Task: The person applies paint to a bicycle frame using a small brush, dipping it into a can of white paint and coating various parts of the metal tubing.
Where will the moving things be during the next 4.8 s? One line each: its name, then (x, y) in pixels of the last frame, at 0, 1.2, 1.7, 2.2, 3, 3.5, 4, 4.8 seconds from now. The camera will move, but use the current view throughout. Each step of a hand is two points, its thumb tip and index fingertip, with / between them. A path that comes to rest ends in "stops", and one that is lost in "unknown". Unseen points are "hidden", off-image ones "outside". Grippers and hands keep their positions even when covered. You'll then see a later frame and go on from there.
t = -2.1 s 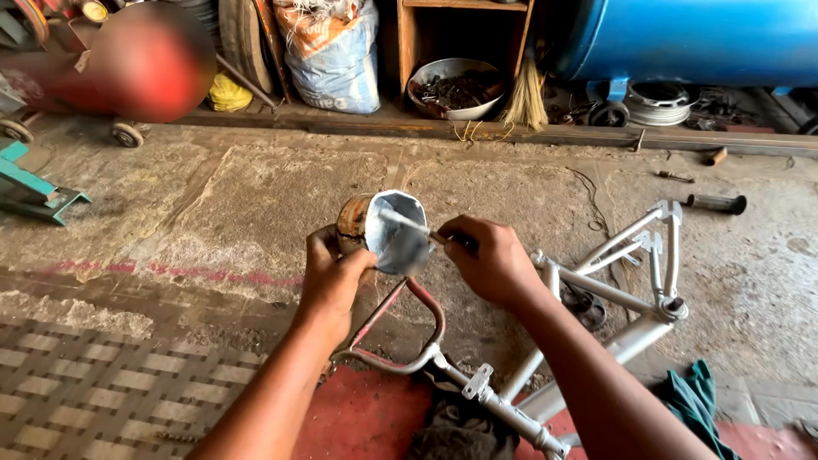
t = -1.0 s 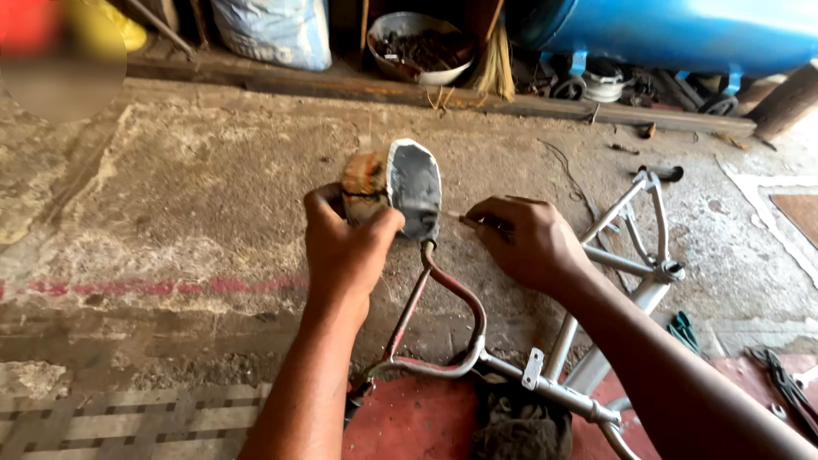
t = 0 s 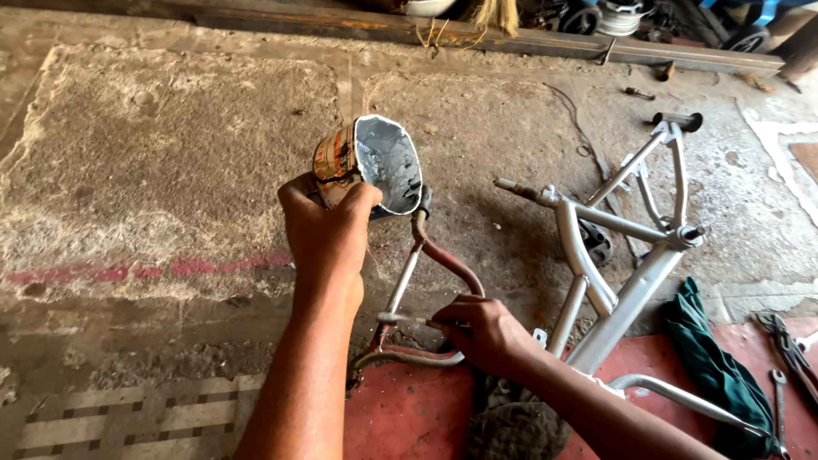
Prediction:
orange-labelled paint can: (369, 166) (352, 158) (339, 160) (340, 155) (344, 155) (348, 165) (356, 166) (366, 170)
small paint brush: (422, 322) (394, 349) (393, 346) (398, 347) (429, 282) (446, 247) (446, 246) (437, 208)
left hand: (373, 191)/(327, 178) (358, 186)/(311, 171) (348, 190)/(300, 172) (346, 186)/(298, 170) (350, 186)/(301, 171) (351, 194)/(309, 180) (359, 197)/(316, 182) (370, 198)/(328, 184)
right hand: (446, 326)/(438, 320) (422, 352)/(414, 349) (426, 342)/(418, 346) (427, 347)/(421, 348) (437, 296)/(433, 291) (455, 256)/(456, 255) (468, 235)/(466, 248) (448, 208)/(447, 214)

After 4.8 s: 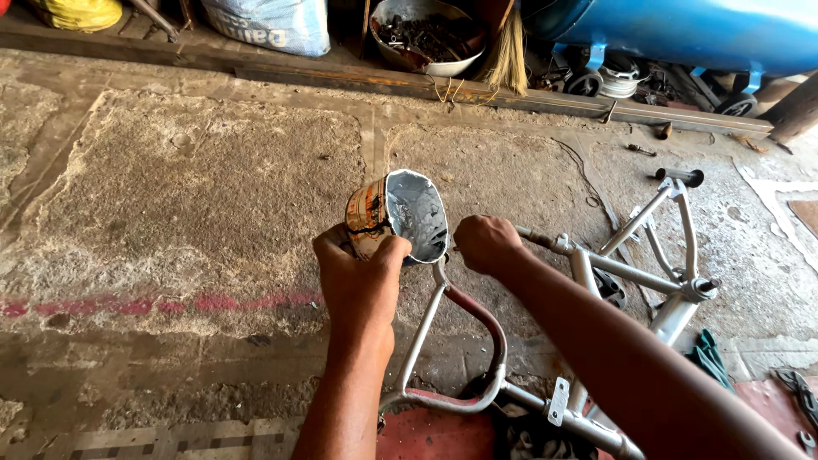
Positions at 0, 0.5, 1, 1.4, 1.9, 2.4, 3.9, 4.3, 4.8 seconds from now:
small paint brush: (454, 249) (472, 258) (470, 257) (472, 267) (449, 244) (473, 266) hidden (489, 313) (465, 290)
right hand: (464, 250)/(463, 255) (481, 260)/(479, 260) (479, 256)/(475, 261) (482, 279)/(479, 276) (462, 239)/(469, 240) (483, 272)/(481, 268) (457, 267)/(462, 265) (497, 317)/(492, 307) (477, 276)/(475, 277)

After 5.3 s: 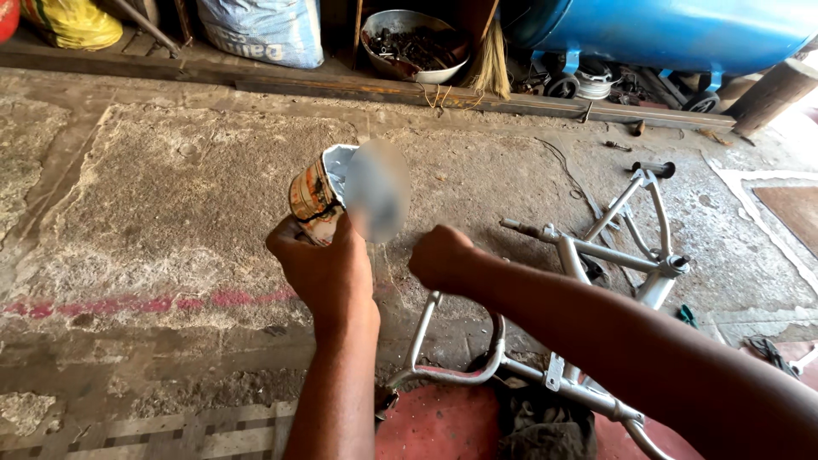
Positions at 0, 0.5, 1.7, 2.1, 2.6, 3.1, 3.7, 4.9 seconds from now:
orange-labelled paint can: (343, 193) (376, 196) (485, 193) (470, 195) (461, 204) (460, 207) (450, 205) (448, 204)
small paint brush: (457, 292) (451, 308) (548, 236) (531, 316) (517, 302) (506, 292) hidden hidden
left hand: (354, 217)/(307, 215) (381, 222)/(333, 212) (486, 222)/(438, 202) (476, 216)/(428, 205) (470, 227)/(422, 214) (468, 229)/(424, 217) (459, 227)/(415, 217) (456, 226)/(413, 216)
right hand: (439, 279)/(448, 274) (462, 291)/(464, 293) (584, 255)/(578, 240) (555, 322)/(542, 311) (530, 298)/(521, 306) (521, 284)/(511, 293) (488, 262)/(482, 271) (493, 270)/(487, 278)

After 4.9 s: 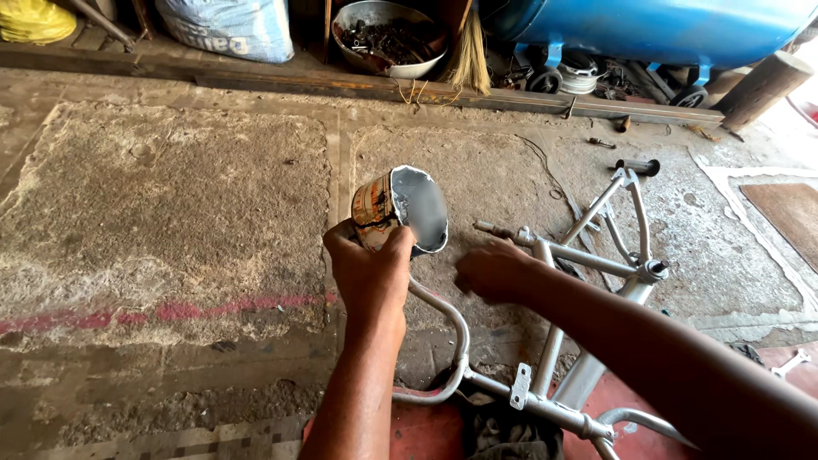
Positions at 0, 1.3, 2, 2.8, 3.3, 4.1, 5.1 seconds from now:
orange-labelled paint can: (399, 211) (407, 211) (431, 222) (409, 203) (386, 198) stops
small paint brush: hidden hidden (530, 212) (508, 250) (437, 395) (428, 385) (412, 396)
left hand: (406, 235)/(363, 223) (413, 238)/(365, 221) (423, 260)/(388, 223) (420, 242)/(369, 221) (400, 240)/(347, 220) (390, 240)/(337, 217) (390, 239)/(336, 214)
right hand: (460, 276)/(454, 285) (487, 340)/(486, 336) (561, 222)/(552, 212) (539, 275)/(526, 266) (433, 394)/(418, 372) (445, 392)/(440, 388) (435, 389)/(421, 387)

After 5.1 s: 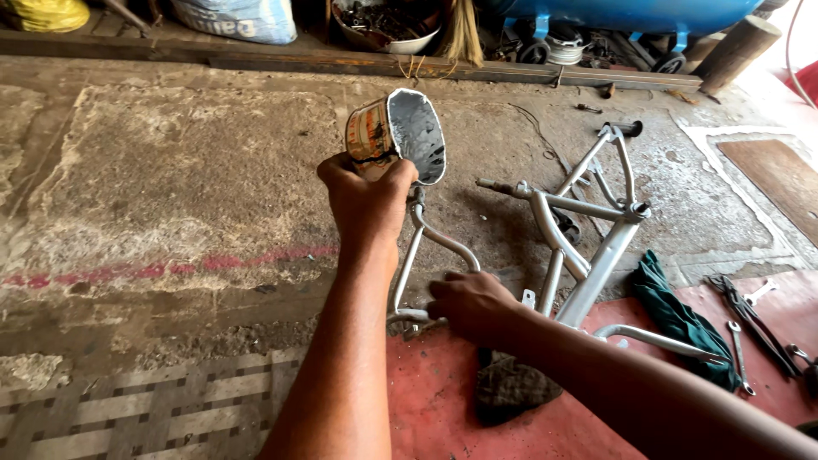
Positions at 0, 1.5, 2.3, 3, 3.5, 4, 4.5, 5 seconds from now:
orange-labelled paint can: (396, 138) (391, 126) (411, 141) (392, 156) (406, 155) (396, 163) (402, 157) (402, 151)
small paint brush: (427, 325) (458, 323) (492, 233) (447, 225) (449, 211) (436, 186) (437, 194) (438, 201)
left hand: (407, 171)/(358, 156) (407, 165)/(354, 149) (418, 166)/(370, 153) (398, 180)/(355, 163) (412, 183)/(370, 171) (398, 187)/(361, 173) (405, 181)/(366, 165) (405, 179)/(367, 160)
right hand: (447, 317)/(434, 317) (480, 299)/(480, 302) (513, 240)/(504, 236) (466, 213)/(452, 217) (465, 213)/(455, 210) (448, 187)/(452, 194) (421, 197)/(426, 195) (451, 182)/(459, 188)

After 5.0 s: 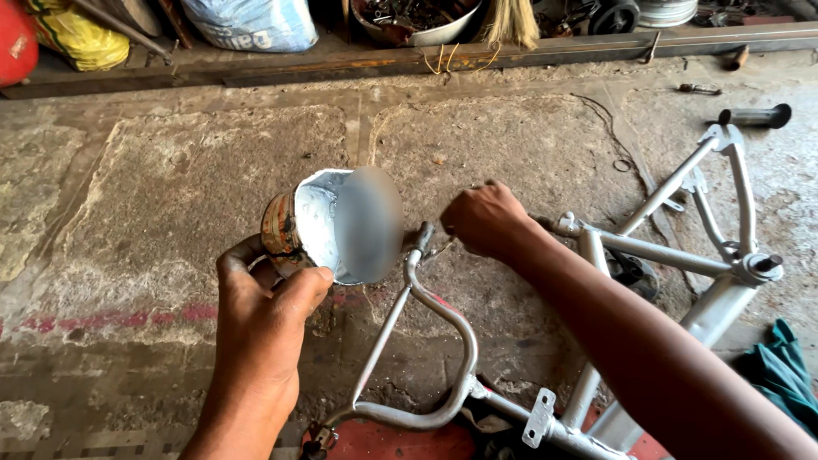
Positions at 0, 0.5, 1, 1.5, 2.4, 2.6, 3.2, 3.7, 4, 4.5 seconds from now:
orange-labelled paint can: (327, 227) (330, 225) (325, 229) (312, 227) (263, 217) (255, 214) (286, 217) (321, 228) (326, 220) (358, 213)
small paint brush: (441, 248) (442, 247) (444, 245) (445, 244) (464, 296) (474, 299) (508, 309) (506, 313) (502, 339) (509, 367)
left hand: (320, 274)/(281, 242) (325, 274)/(283, 245) (320, 273)/(275, 243) (310, 273)/(261, 249) (272, 269)/(231, 237) (266, 271)/(225, 238) (296, 275)/(257, 236) (323, 288)/(279, 238) (333, 282)/(286, 233) (370, 279)/(315, 227)
right hand: (458, 223)/(469, 231) (421, 244)/(427, 245) (417, 246)/(424, 251) (472, 245)/(458, 244) (470, 310)/(482, 302) (485, 309)/(495, 299) (520, 344)/(525, 328) (524, 356)/(538, 347) (515, 385)/(539, 372) (505, 392)/(499, 385)

